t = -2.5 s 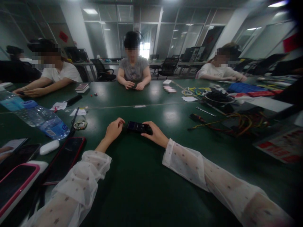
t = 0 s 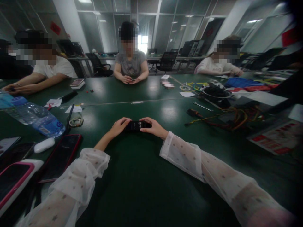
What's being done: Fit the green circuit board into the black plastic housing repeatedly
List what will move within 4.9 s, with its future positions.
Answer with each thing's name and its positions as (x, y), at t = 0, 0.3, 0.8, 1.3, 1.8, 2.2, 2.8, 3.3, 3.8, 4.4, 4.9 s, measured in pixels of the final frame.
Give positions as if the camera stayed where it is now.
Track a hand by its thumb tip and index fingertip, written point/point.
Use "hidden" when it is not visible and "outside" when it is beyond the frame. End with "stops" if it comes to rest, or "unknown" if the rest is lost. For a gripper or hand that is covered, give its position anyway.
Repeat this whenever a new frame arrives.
black plastic housing: (139, 125) (138, 123) (138, 122) (141, 118) (148, 116) (149, 116) (149, 116) (151, 115) (152, 116) (147, 112) (139, 118)
left hand: (129, 119)/(131, 121) (129, 120)/(130, 120) (133, 129)/(129, 121) unknown
right hand: (141, 130)/(140, 121) (140, 128)/(140, 120) (141, 128)/(141, 118) (144, 122)/(146, 114) (149, 120)/(154, 114) (150, 120)/(155, 114) (150, 120)/(155, 114) (153, 120)/(158, 113) (152, 120)/(158, 112) (149, 118)/(154, 110) (143, 123)/(145, 112)

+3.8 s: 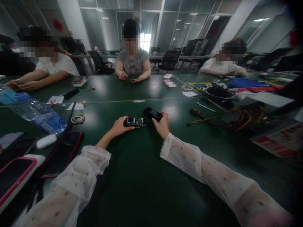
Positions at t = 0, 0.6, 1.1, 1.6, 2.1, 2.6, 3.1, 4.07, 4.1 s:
black plastic housing: (153, 115) (148, 110) (140, 117) (140, 118) (136, 121) (137, 121) (138, 121) (141, 115) (143, 114)
right hand: (154, 119)/(160, 112) (151, 117)/(156, 109) (145, 122)/(146, 111) (144, 124)/(145, 113) (144, 122)/(146, 113) (150, 117)/(147, 114) (142, 127)/(143, 117) (144, 122)/(149, 113) (145, 121)/(151, 112)

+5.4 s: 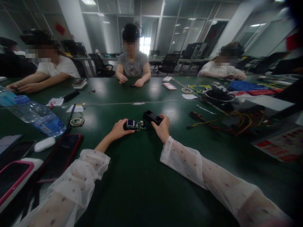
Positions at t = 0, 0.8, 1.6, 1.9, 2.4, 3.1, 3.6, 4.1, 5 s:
black plastic housing: (153, 118) (139, 121) (138, 124) stops
right hand: (153, 122)/(160, 115) (144, 126)/(145, 116) (141, 131)/(142, 120) stops

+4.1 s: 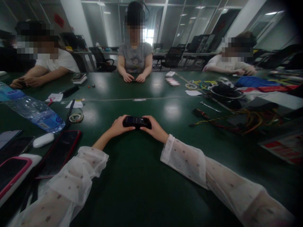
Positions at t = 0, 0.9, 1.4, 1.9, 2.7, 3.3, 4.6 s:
black plastic housing: (137, 122) (138, 122) (137, 122) (140, 117) (152, 115) (152, 115) (138, 121)
right hand: (141, 128)/(142, 118) (141, 128)/(142, 118) (141, 128)/(142, 119) (144, 123)/(148, 113) (153, 119)/(159, 111) (152, 119)/(158, 112) (143, 126)/(142, 116)

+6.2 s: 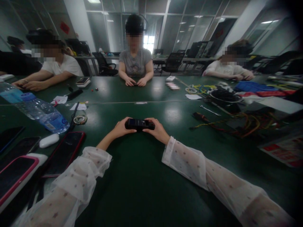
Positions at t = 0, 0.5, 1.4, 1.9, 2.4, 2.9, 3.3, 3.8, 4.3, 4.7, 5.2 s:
black plastic housing: (141, 124) (140, 124) (140, 125) (141, 124) (151, 114) (154, 116) (155, 117) (151, 113) (142, 119) (140, 122) (139, 123)
left hand: (136, 132)/(134, 121) (136, 130)/(134, 121) (136, 131)/(133, 123) (136, 132)/(134, 120) (135, 131)/(134, 122) (134, 131)/(134, 123) (135, 131)/(133, 122) (134, 131)/(134, 122) (134, 132)/(134, 120) (135, 132)/(133, 119) (128, 118)/(133, 117)
right hand: (144, 130)/(145, 121) (144, 131)/(145, 121) (143, 131)/(145, 121) (144, 130)/(145, 120) (151, 121)/(158, 114) (154, 121)/(162, 115) (155, 121)/(162, 115) (152, 119)/(158, 113) (147, 124)/(150, 116) (145, 127)/(147, 117) (144, 128)/(145, 118)

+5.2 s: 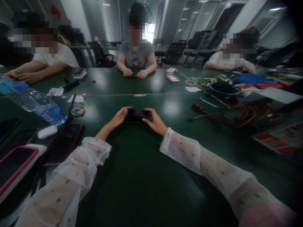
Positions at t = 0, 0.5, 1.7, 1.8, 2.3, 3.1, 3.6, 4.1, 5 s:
black plastic housing: (138, 115) (136, 116) (136, 116) (136, 116) (139, 116) (140, 114) (149, 107) stops
left hand: (127, 109)/(132, 108) (122, 106)/(121, 110) (123, 114)/(117, 115) (123, 112)/(119, 114) (132, 113)/(129, 104) (134, 123)/(132, 109) (133, 122)/(133, 111) stops
right hand: (143, 119)/(144, 109) (153, 111)/(157, 109) (152, 109)/(154, 110) (148, 112)/(151, 106) (143, 122)/(143, 112) (143, 118)/(146, 110) (151, 112)/(157, 106) (152, 113)/(158, 108) (152, 115)/(157, 108)

